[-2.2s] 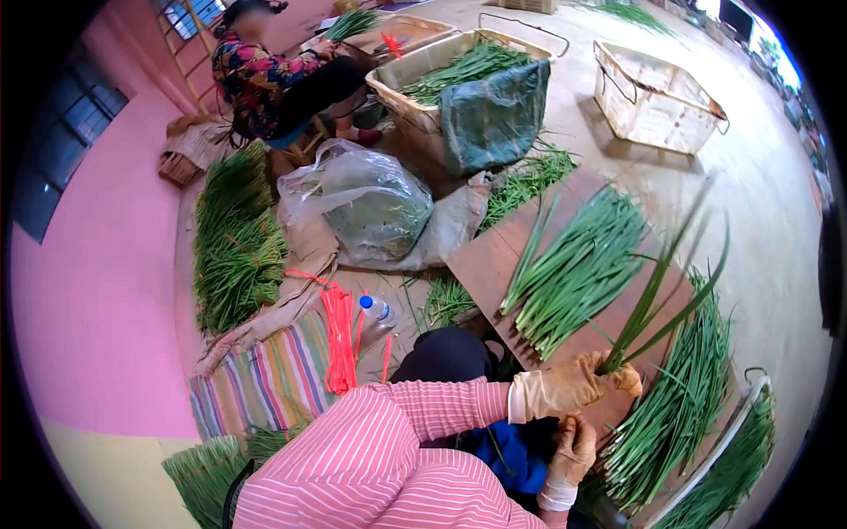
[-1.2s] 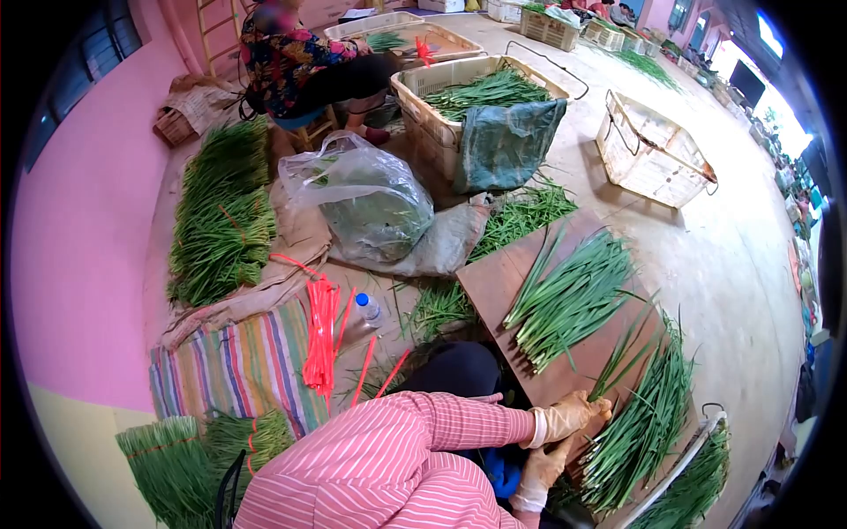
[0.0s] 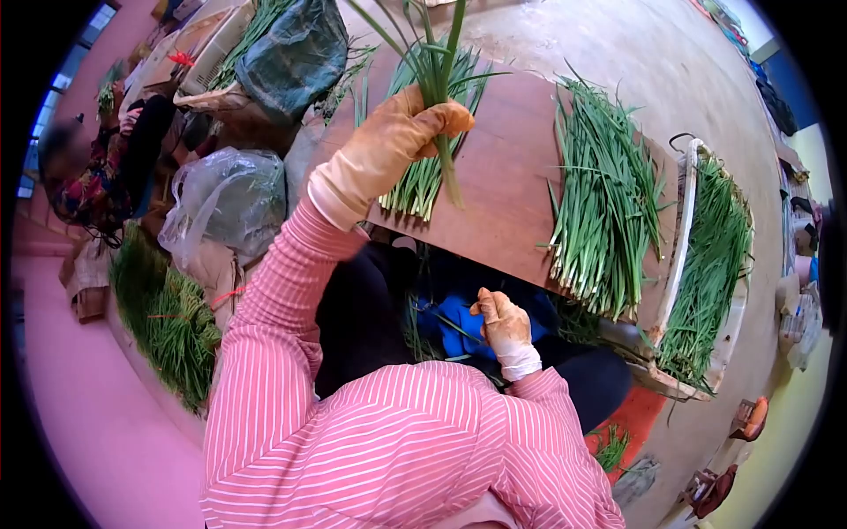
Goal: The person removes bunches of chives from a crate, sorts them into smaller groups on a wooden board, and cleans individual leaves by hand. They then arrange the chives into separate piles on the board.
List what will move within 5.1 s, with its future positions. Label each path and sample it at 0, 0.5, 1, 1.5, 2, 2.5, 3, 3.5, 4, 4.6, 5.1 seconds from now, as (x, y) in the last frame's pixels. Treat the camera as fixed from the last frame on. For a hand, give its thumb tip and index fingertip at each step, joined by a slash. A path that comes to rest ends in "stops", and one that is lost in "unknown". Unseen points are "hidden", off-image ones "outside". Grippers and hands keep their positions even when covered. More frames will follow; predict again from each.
blue cloth: (459, 324) (459, 324) (459, 324) (459, 324) (459, 324) (459, 324) (459, 324) (459, 324) (453, 320) (461, 348) (469, 378)
small bunch of chives: (434, 82) (512, 224) (536, 276) (367, 106) (393, 129) hidden hidden hidden hidden hidden hidden
left hand: (459, 109)/(467, 118) (514, 259)/(512, 260) (501, 306)/(498, 291) (374, 125)/(377, 132) (418, 146)/(401, 136) (393, 143)/(367, 118) (422, 143)/(395, 99) (416, 137)/(401, 96) (413, 181)/(404, 143) (410, 325)/(428, 284) (430, 400)/(468, 399)
right hand: (485, 291)/(480, 310) (536, 247)/(552, 230) (538, 298)/(544, 291) (501, 340)/(507, 334) (492, 340)/(498, 336) (484, 364)/(488, 356) (466, 319)/(467, 305) (521, 327)/(524, 320) (456, 317)/(478, 299) (493, 368)/(491, 351) (465, 427)/(456, 408)

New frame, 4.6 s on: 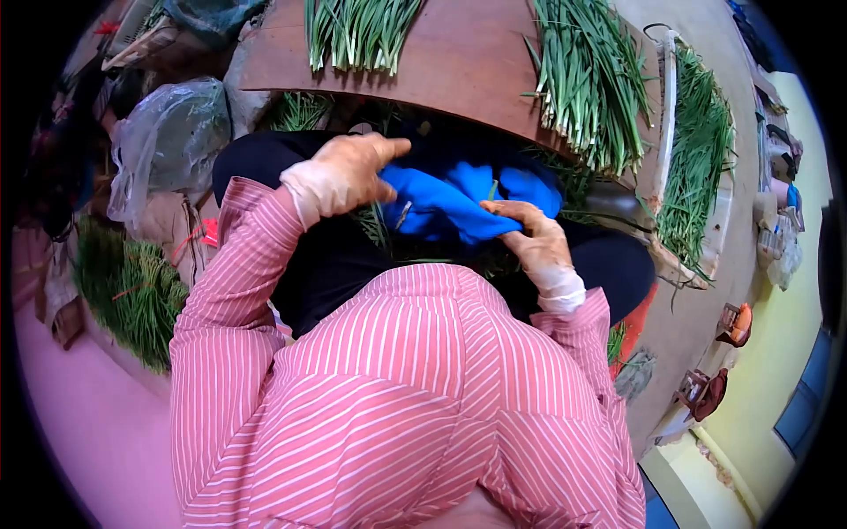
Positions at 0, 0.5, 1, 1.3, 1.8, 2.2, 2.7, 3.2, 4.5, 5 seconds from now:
blue cloth: (457, 202) (463, 222) (428, 217) (426, 207) (459, 213) (388, 215) (369, 227) (448, 196) (419, 134) (412, 124)
left hand: (388, 192)/(402, 141) (427, 282)/(472, 273) (440, 305)/(484, 298) (445, 291)/(476, 265) (433, 215)/(436, 191) (318, 264)/(343, 213) (281, 279)/(312, 211) (400, 280)/(372, 121) outside unknown
right hand: (496, 230)/(491, 210) (480, 304)/(463, 282) (429, 193)/(460, 181) (441, 191)/(460, 193) (419, 288)/(423, 274) (455, 179)/(448, 121) (423, 164)/(393, 130) (557, 194)/(563, 161) (346, 61)/(353, 39) (357, 42)/(343, 22)

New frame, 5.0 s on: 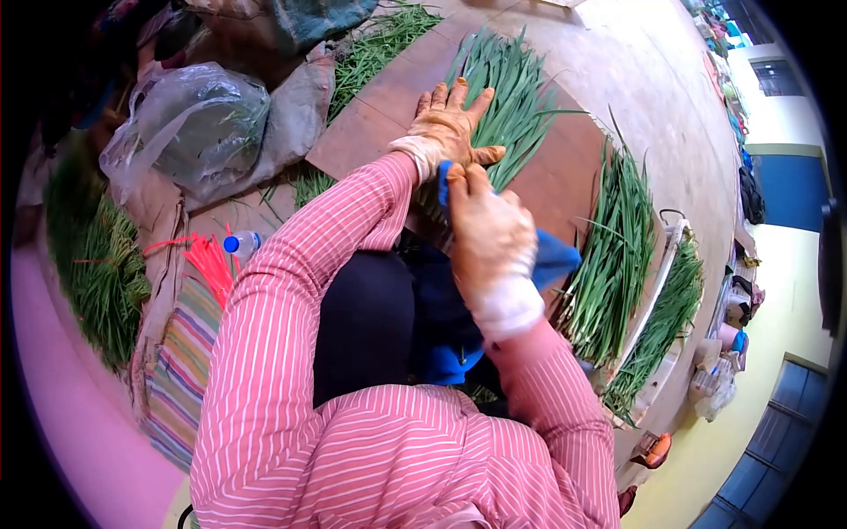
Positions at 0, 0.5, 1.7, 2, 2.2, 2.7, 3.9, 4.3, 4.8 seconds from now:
blue cloth: (463, 291) (461, 289) (441, 340) stops
small bunch of chives: hidden hidden hidden hidden (633, 272) (606, 301) (574, 276) (572, 245) (583, 230)
right hand: (468, 216)/(464, 180) (484, 256)/(478, 203) (611, 296)/(632, 275) (644, 315)/(648, 311) (627, 307)/(634, 305) (584, 341)/(570, 339) (543, 328)/(524, 328) (537, 326)/(516, 324) (664, 261)/(660, 262)

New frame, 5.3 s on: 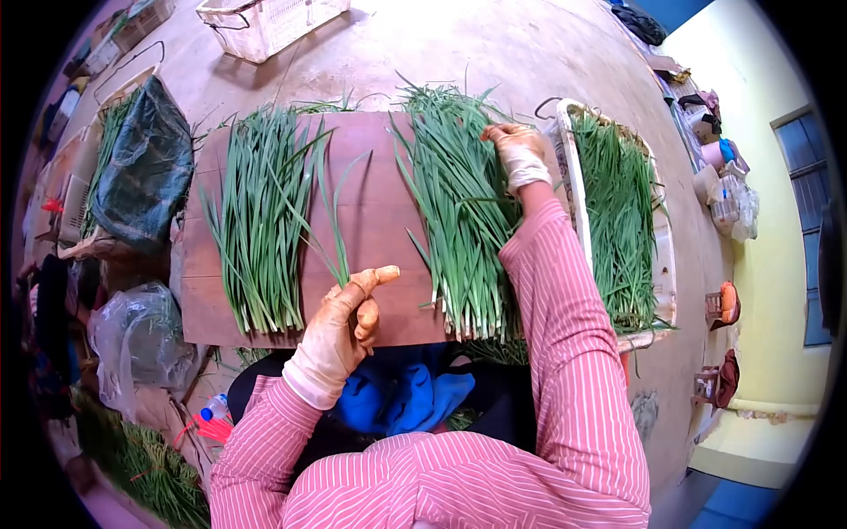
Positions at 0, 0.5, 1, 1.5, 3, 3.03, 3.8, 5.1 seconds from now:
small bunch of chives: (336, 245) (343, 264) (360, 259) (376, 304) (361, 293) (359, 291) (221, 253) hidden
left hand: (363, 273)/(392, 276) (371, 286)/(398, 285) (389, 284)/(414, 285) (387, 324)/(419, 324) (394, 341)/(369, 335) (393, 342)/(372, 336) (226, 270)/(217, 257) (245, 233)/(214, 210)
right hand: (487, 130)/(491, 135) (612, 286)/(616, 284) (549, 251)/(551, 254) (414, 364)/(396, 372) (384, 377)/(404, 384) (384, 377)/(405, 383) (390, 369)/(412, 377) (426, 339)/(432, 313)

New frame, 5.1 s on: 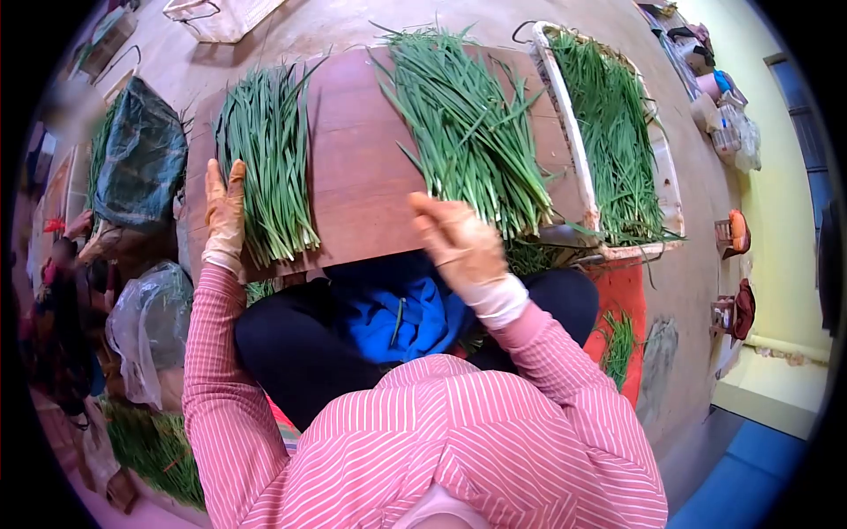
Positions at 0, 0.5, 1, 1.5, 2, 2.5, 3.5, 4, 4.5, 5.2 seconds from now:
small bunch of chives: hidden hidden hidden hidden (400, 182) (401, 195) (365, 175) (430, 194) (410, 189) (400, 192)
left hand: (243, 167)/(212, 158) (421, 182)/(397, 166) (432, 204)/(436, 201) (401, 193)/(409, 200) (418, 199)/(438, 210) (418, 197)/(431, 210) (383, 188)/(396, 196) (434, 218)/(448, 232) (425, 210)/(440, 220) (412, 215)/(434, 226)
right hand: (421, 223)/(425, 197) (487, 195)/(537, 144) (537, 162)/(575, 116) (455, 201)/(467, 202) (445, 236)/(440, 245) (441, 236)/(440, 249) (479, 230)/(498, 226) (434, 253)/(437, 261) (446, 280)/(440, 289) (460, 258)/(445, 273)

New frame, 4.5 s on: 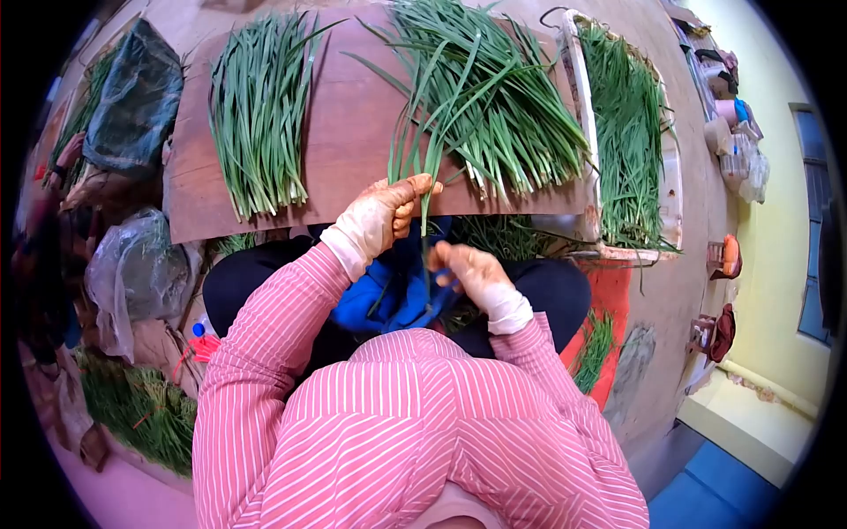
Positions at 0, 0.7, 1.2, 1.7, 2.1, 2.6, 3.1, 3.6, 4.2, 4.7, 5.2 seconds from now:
small bunch of chives: (413, 152) (402, 153) (395, 156) (355, 123) (410, 148) (382, 137) (400, 131) (380, 130) (365, 111) (393, 133) (413, 146)
left hand: (426, 176)/(439, 189) (412, 179)/(433, 195) (404, 185)/(424, 194) (380, 148)/(410, 153) (430, 189)/(452, 203) (407, 163)/(425, 172) (428, 166)/(444, 183) (409, 165)/(425, 172) (390, 140)/(417, 141) (418, 169)/(439, 181) (436, 180)/(454, 198)
right hand: (438, 254)/(429, 262) (457, 232)/(437, 246) (430, 240)/(436, 260) (478, 171)/(489, 174) (440, 248)/(436, 248) (470, 171)/(465, 155) (434, 285)/(430, 275) (433, 222)/(448, 227) (452, 264)/(470, 259) (462, 218)/(455, 227) (450, 218)/(445, 227)

